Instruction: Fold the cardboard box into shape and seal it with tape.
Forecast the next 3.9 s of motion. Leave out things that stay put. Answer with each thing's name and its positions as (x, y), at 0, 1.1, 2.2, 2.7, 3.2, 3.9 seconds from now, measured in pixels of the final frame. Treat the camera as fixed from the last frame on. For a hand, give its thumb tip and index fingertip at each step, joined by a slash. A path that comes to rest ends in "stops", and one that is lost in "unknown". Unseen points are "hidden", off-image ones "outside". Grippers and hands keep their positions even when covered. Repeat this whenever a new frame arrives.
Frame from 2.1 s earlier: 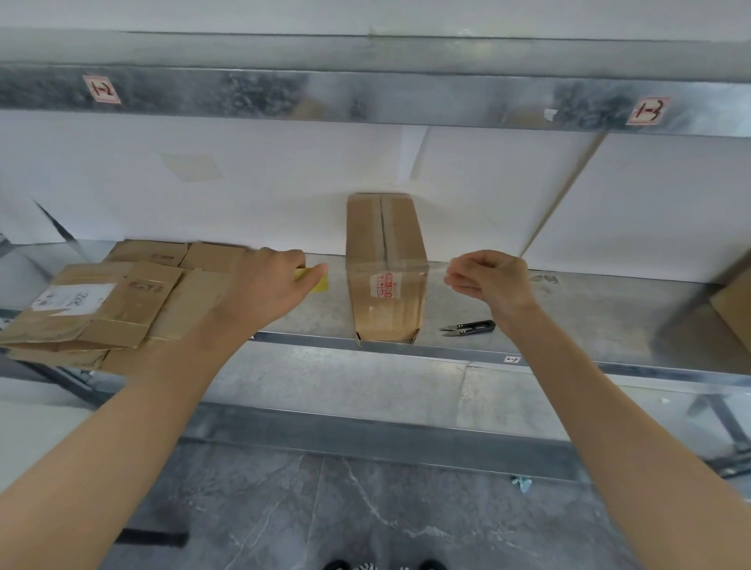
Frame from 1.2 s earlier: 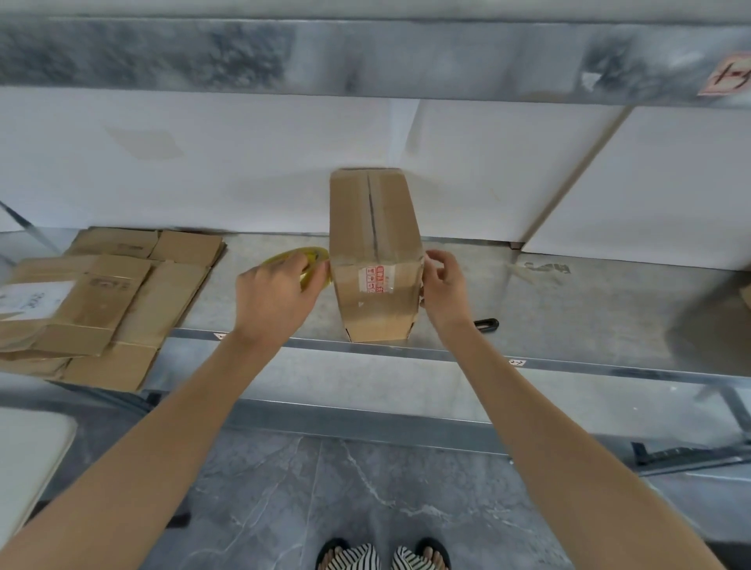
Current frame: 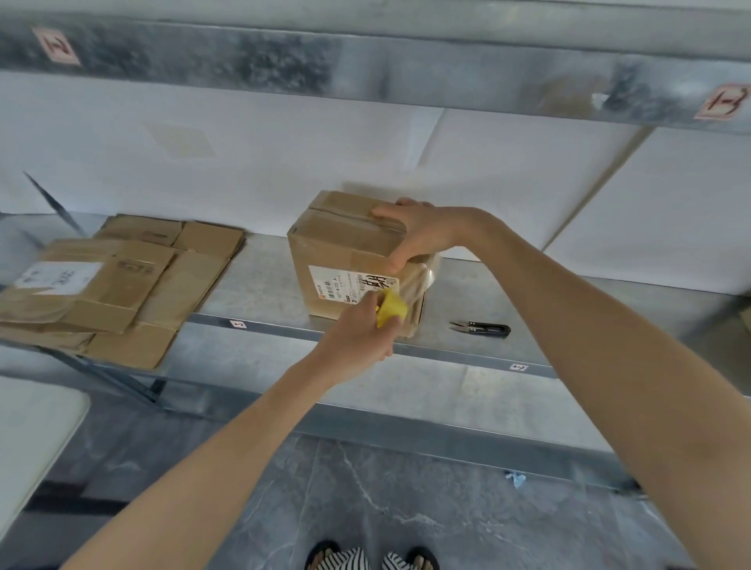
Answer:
cardboard box with shipping label and red sticker: (361, 261) (391, 262) (391, 262) (391, 262) (391, 262) (378, 264)
yellow tape roll: (390, 309) (388, 340) (387, 345) (387, 317) (375, 320) (280, 304)
black thread snips: (481, 329) (473, 331) (420, 312) (464, 324) stops
left hand: (397, 317)/(396, 317) (391, 309)/(403, 314) (394, 308)/(401, 317) (401, 319)/(394, 319) (384, 310)/(397, 321) (300, 316)/(299, 264)
right hand: (388, 270)/(371, 207) (479, 334)/(483, 335) (418, 312)/(418, 327) (460, 324)/(461, 329) (476, 248)/(473, 244) (395, 232)/(396, 211)

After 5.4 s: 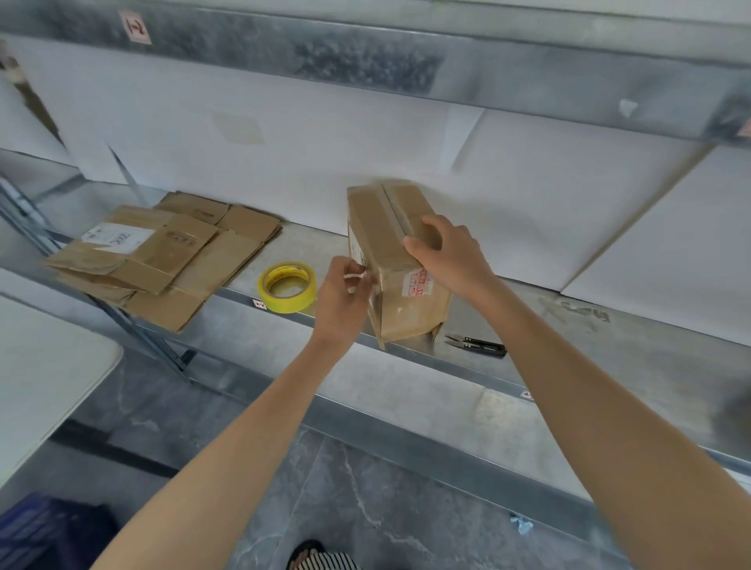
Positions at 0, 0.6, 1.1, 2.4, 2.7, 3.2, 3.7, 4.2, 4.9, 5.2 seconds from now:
cardboard box with shipping label and red sticker: (397, 262) (404, 261) (410, 259) (412, 261) (412, 260) (407, 263) (373, 286) (390, 292) (423, 295) (426, 305)
left hand: (366, 276)/(364, 276) (396, 246)/(386, 225) (417, 260)/(387, 232) (415, 289)/(385, 224) (409, 246)/(383, 227) (394, 248)/(365, 225) (435, 334)/(414, 270) (347, 287)/(350, 280) (404, 273)/(405, 260) (390, 297)/(396, 255)
right hand: (405, 238)/(419, 218) (426, 239)/(424, 222) (422, 253)/(429, 222) (429, 283)/(430, 224) (427, 242)/(434, 222) (444, 238)/(434, 224) (416, 271)/(413, 291) (428, 301)/(440, 298) (499, 275)/(489, 236) (518, 325)/(505, 272)

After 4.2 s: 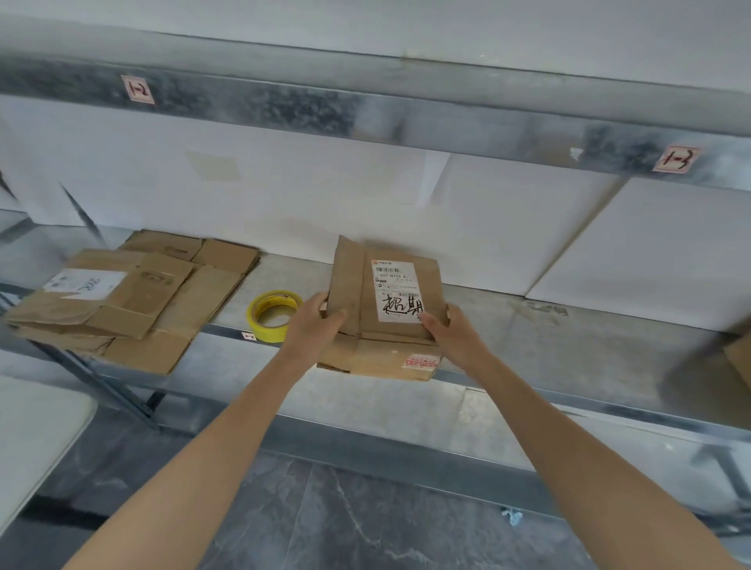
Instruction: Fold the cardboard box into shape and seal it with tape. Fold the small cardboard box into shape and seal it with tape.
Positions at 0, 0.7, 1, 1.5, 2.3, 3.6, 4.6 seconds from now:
cardboard box with shipping label and red sticker: (384, 310) (420, 310) (422, 318) (525, 327) outside outside hidden
left hand: (344, 310)/(345, 303) (399, 292)/(396, 280) (387, 315)/(387, 276) (468, 316)/(475, 276) (735, 346)/(720, 321) (610, 297)/(589, 277) (28, 321)/(28, 317)
right hand: (419, 315)/(427, 310) (481, 285)/(468, 252) (502, 327)/(484, 282) (627, 341)/(603, 300) outside outside (186, 286)/(182, 262)

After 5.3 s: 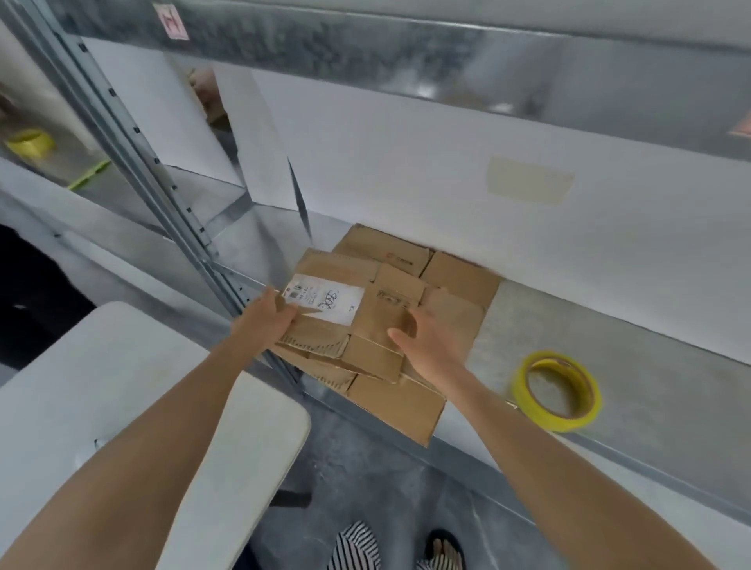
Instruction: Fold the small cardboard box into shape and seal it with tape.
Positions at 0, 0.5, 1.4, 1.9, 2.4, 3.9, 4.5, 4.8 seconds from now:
yellow tape roll: (556, 390) (556, 390) (556, 390) (556, 390) (556, 390) outside (688, 358) (688, 357)
small cardboard box with white label: (346, 314) (367, 297) (711, 376) (707, 403) (706, 412) (725, 443) outside outside
left hand: (295, 301)/(282, 302) (327, 283)/(308, 283) outside outside outside/(748, 355) outside (722, 403)/(695, 389) (737, 394)/(713, 370)
right hand: (390, 326)/(408, 303) (382, 301)/(412, 282) outside outside outside outside/(739, 373) outside outside

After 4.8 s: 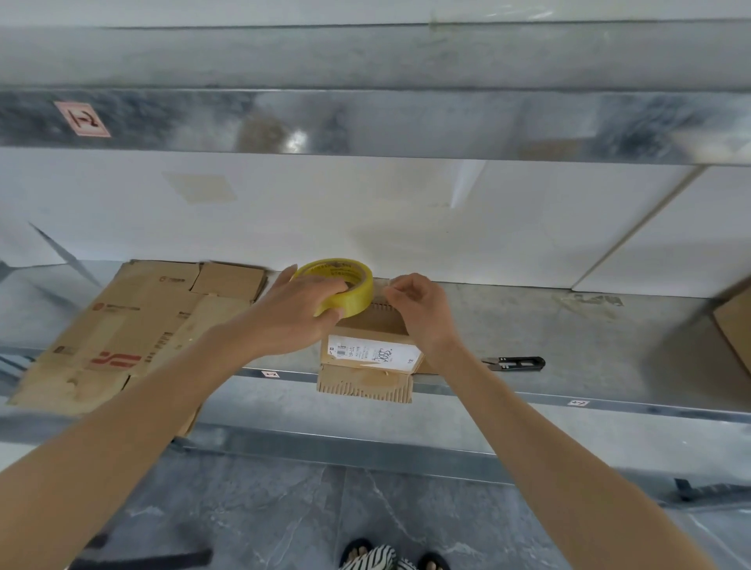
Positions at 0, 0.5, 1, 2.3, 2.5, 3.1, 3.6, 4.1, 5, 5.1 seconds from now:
yellow tape roll: (334, 288) (328, 291) (327, 290) (361, 295) (363, 296) (361, 293) (279, 311) (288, 330) (344, 369) (360, 372)
small cardboard box with white label: (372, 341) (372, 341) (372, 341) (366, 349) (365, 349) (359, 348) (355, 344) (357, 343) (385, 310) (390, 304)
left hand: (343, 303)/(347, 292) (341, 303)/(336, 308) (336, 268)/(314, 286) (370, 265)/(341, 286) (370, 268)/(343, 289) (352, 252)/(350, 291) (307, 291)/(269, 305) (307, 303)/(278, 321) (347, 348)/(344, 342) (369, 348)/(361, 331)
right hand: (386, 289)/(388, 291) (387, 295)/(385, 299) (400, 300)/(396, 302) (426, 335)/(423, 332) (417, 338)/(416, 338) (348, 344)/(377, 285) (352, 348)/(378, 285) (308, 356)/(334, 288) (371, 335)/(354, 290) (385, 330)/(370, 285)

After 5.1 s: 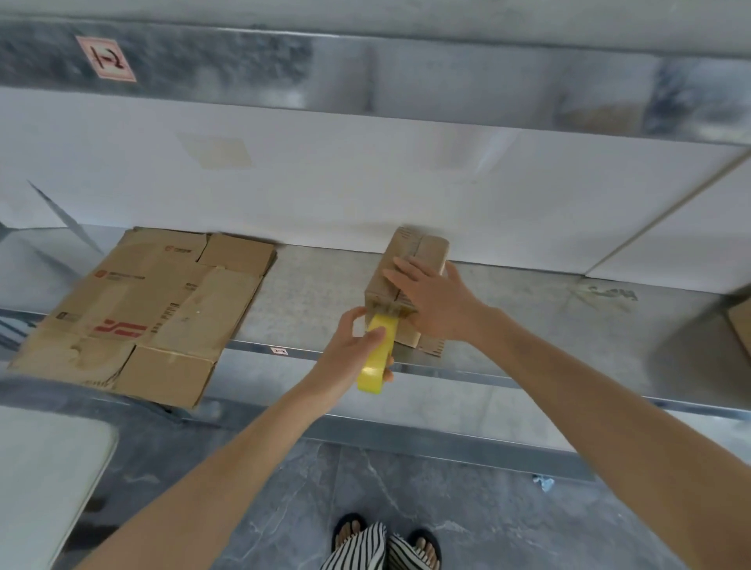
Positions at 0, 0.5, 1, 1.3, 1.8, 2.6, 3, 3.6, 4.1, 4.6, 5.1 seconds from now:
yellow tape roll: (377, 353) (395, 389) (408, 380) (407, 382) (409, 388) (411, 387) (410, 388) (407, 394) (371, 392) (388, 384) (409, 380)
black thread snips: (533, 351) (533, 351) (533, 351) (523, 351) (454, 355) (431, 358) (426, 353) (485, 345) (499, 345) (513, 344) (526, 343)
left hand: (385, 328)/(376, 311) (395, 351)/(405, 351) (412, 336)/(422, 340) (409, 336)/(418, 343) (407, 346)/(415, 350) (408, 349)/(417, 347) (410, 350)/(421, 348) (408, 354)/(417, 356) (373, 349)/(382, 351) (397, 342)/(406, 346) (426, 358)/(440, 352)
right hand: (400, 311)/(386, 265) (413, 310)/(408, 266) (531, 355)/(508, 322) (515, 346)/(520, 342) (450, 340)/(444, 347) (435, 343)/(433, 355) (431, 338)/(433, 352) (481, 338)/(481, 326) (394, 304)/(401, 264) (454, 310)/(476, 269) (518, 340)/(519, 326)

